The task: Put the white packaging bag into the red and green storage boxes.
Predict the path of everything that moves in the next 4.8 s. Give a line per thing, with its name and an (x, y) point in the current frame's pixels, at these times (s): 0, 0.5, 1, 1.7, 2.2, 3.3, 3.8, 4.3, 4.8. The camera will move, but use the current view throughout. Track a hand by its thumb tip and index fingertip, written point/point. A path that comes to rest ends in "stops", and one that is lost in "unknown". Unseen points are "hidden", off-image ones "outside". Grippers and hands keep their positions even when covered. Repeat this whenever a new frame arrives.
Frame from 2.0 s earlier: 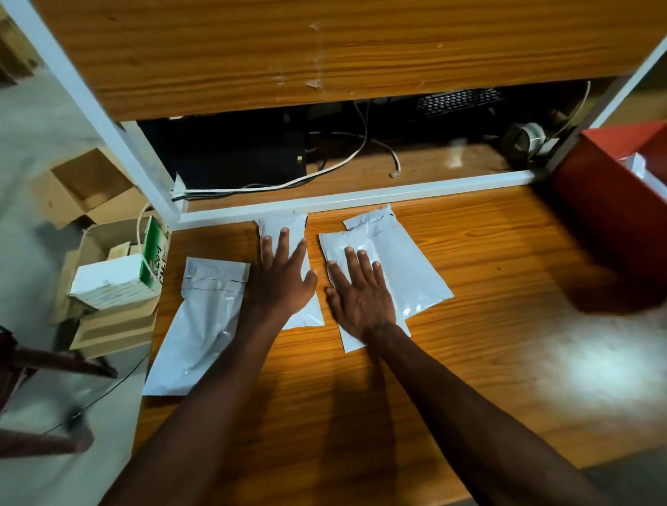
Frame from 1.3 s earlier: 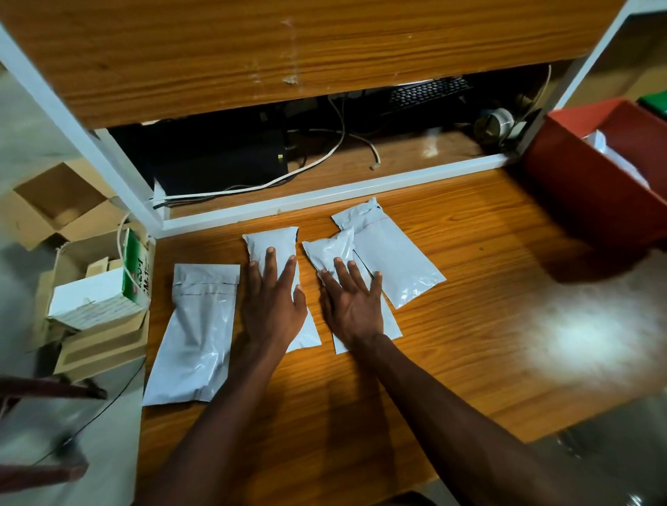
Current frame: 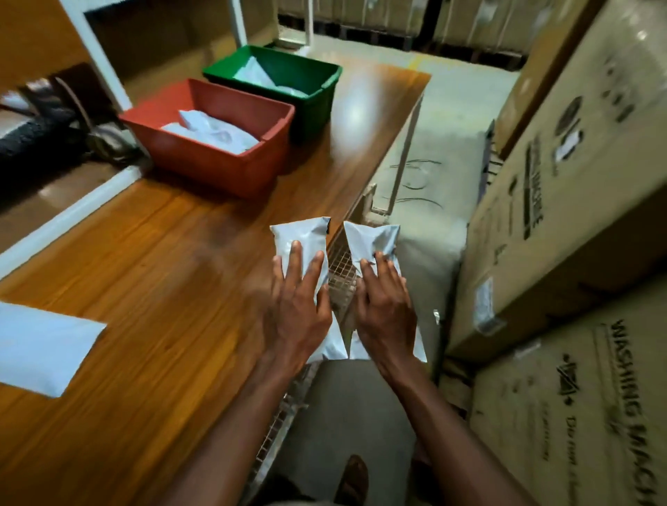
white packaging bag: (307, 288) (367, 226) (380, 166) (317, 85) (262, 77) (265, 97) (263, 95) (263, 95) hidden
white packaging bag: (381, 290) (419, 243) (420, 177) (342, 87) (281, 71) (275, 93) (276, 93) (276, 93) hidden
left hand: (325, 288)/(318, 254) (389, 218)/(384, 191) (402, 153)/(395, 135) (338, 59)/(321, 43) (280, 49)/(262, 37) (282, 65)/(264, 54) (330, 83)/(310, 80) (362, 199)/(339, 212) (338, 312)/(314, 339)
right hand: (365, 284)/(365, 261) (411, 221)/(413, 206) (420, 152)/(420, 140) (347, 58)/(338, 52) (286, 44)/(276, 39) (285, 61)/(271, 53) (335, 71)/(322, 68) (355, 190)/(329, 191) (328, 289)/(288, 287)

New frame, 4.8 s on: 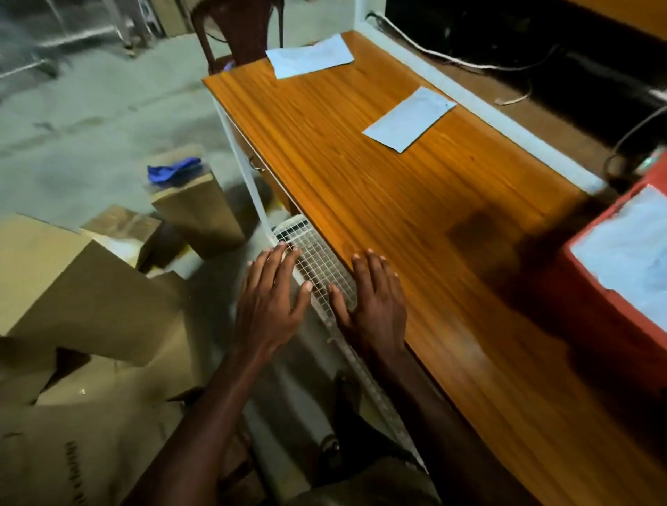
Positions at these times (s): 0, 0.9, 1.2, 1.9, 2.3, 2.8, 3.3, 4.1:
white packaging bag: (310, 56) (310, 56) (310, 56) (312, 62) (317, 80) (320, 85) (325, 95) (332, 104)
white packaging bag: (410, 119) (410, 119) (410, 119) (412, 119) (411, 136) (393, 137) (376, 139) (361, 135)
left hand: (306, 283)/(295, 252) (250, 123)/(253, 105) (253, 89)/(261, 74) (305, 56)/(318, 51) (312, 69)/(328, 60) (324, 67)/(342, 61) (329, 79)/(345, 71) (322, 89)/(338, 88)
right hand: (333, 285)/(358, 255) (290, 132)/(321, 131) (299, 110)/(330, 112) (371, 83)/(405, 87) (366, 104)/(392, 111) (369, 96)/(397, 100) (349, 103)/(375, 107) (332, 91)/(355, 103)

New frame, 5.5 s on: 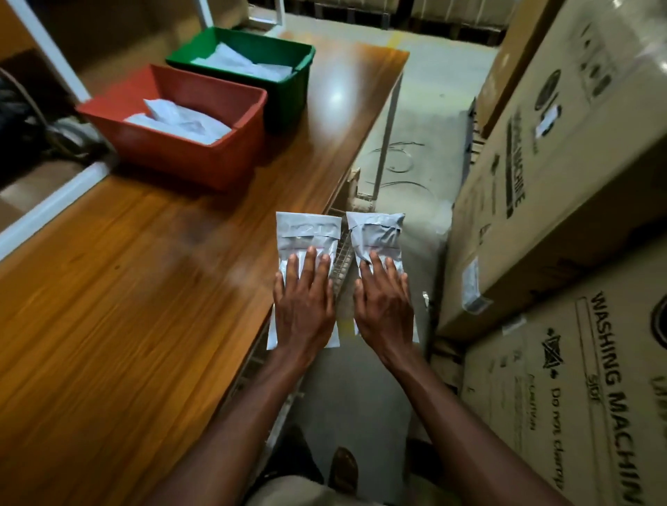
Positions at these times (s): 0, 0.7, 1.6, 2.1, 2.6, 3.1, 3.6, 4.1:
white packaging bag: (305, 280) (318, 151) (172, 40) (164, 107) (167, 135) (171, 144) (172, 133) (169, 129)
white packaging bag: (380, 276) (379, 149) (221, 42) (192, 99) (190, 117) (194, 126) (197, 117) (197, 107)
left hand: (328, 281)/(323, 256) (338, 149)/(332, 133) (188, 41)/(165, 25) (162, 79)/(145, 81) (177, 118)/(152, 113) (186, 131)/(157, 125) (177, 108)/(151, 106) (206, 75)/(177, 67)
right hand: (362, 283)/(365, 263) (365, 152)/(365, 139) (224, 53)/(207, 43) (171, 88)/(162, 94) (180, 123)/(167, 112) (189, 138)/(173, 125) (184, 118)/(164, 105) (212, 73)/(195, 62)

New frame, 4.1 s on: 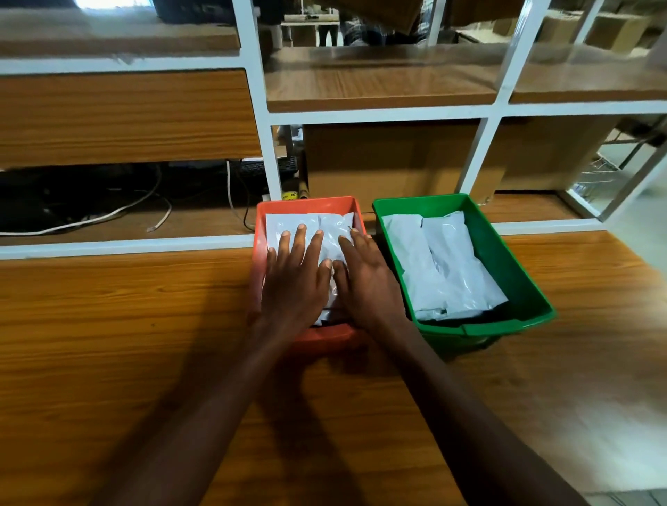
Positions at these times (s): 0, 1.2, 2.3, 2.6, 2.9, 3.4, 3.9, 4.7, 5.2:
green storage box: (459, 269) (459, 269) (441, 269) (437, 268) (439, 270) (468, 272) (534, 265) (570, 260) (581, 256)
left hand: (326, 262)/(318, 234) (482, 311)/(459, 272) (450, 269)/(402, 257) (448, 266)/(400, 257) (453, 268)/(405, 259) (495, 272)/(444, 260) (582, 265)/(538, 255) (609, 264)/(585, 242) (637, 253)/(610, 235)
right hand: (338, 263)/(342, 239) (524, 307)/(534, 276) (495, 281)/(502, 250) (498, 278)/(503, 251) (504, 277)/(508, 250) (549, 280)/(547, 252) (651, 268)/(643, 245) outside outside

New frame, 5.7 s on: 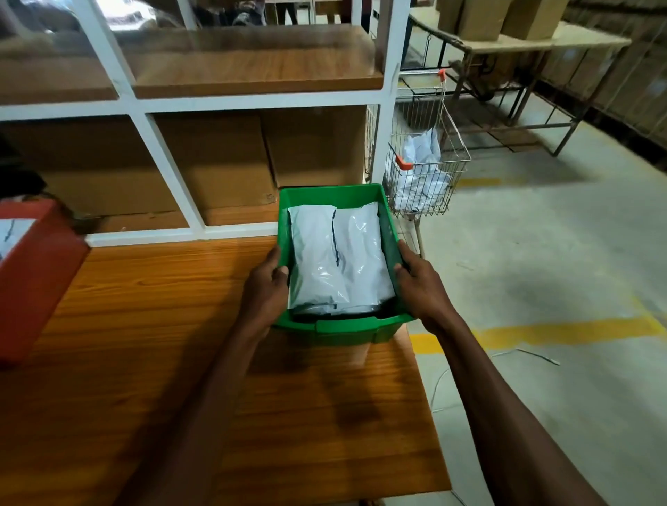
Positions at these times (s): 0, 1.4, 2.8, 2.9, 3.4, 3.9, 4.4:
green storage box: (340, 262) (348, 260) (360, 253) stops
red storage box: (29, 273) (29, 273) (29, 273) (29, 273) (29, 273) (29, 273) (59, 275)
left hand: (283, 264)/(275, 242) (290, 262)/(280, 240) (160, 383)/(122, 344) (99, 411)/(62, 370) outside outside outside
right hand: (401, 263)/(396, 234) (408, 259)/(406, 233) (200, 370)/(230, 312) (149, 394)/(185, 330) outside outside outside

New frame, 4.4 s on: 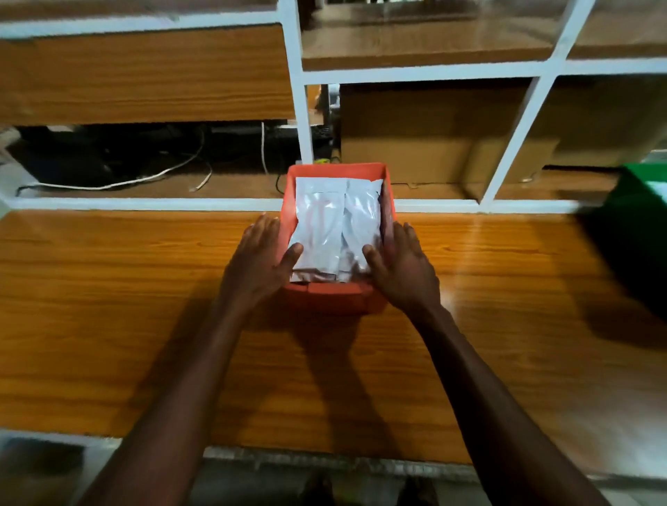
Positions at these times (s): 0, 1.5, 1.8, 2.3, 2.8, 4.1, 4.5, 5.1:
red storage box: (336, 236) (511, 254) (531, 250) (563, 249) (574, 252) (577, 241) (582, 238) (582, 238)
left hand: (299, 242)/(275, 216) (529, 273)/(493, 229) (549, 264)/(503, 221) (581, 257)/(544, 219) (597, 262)/(555, 229) (588, 248)/(554, 215) (626, 281)/(579, 233) (655, 327)/(609, 280)
right hand: (367, 245)/(395, 221) (610, 280)/(633, 245) (632, 277)/(654, 241) outside outside outside outside outside

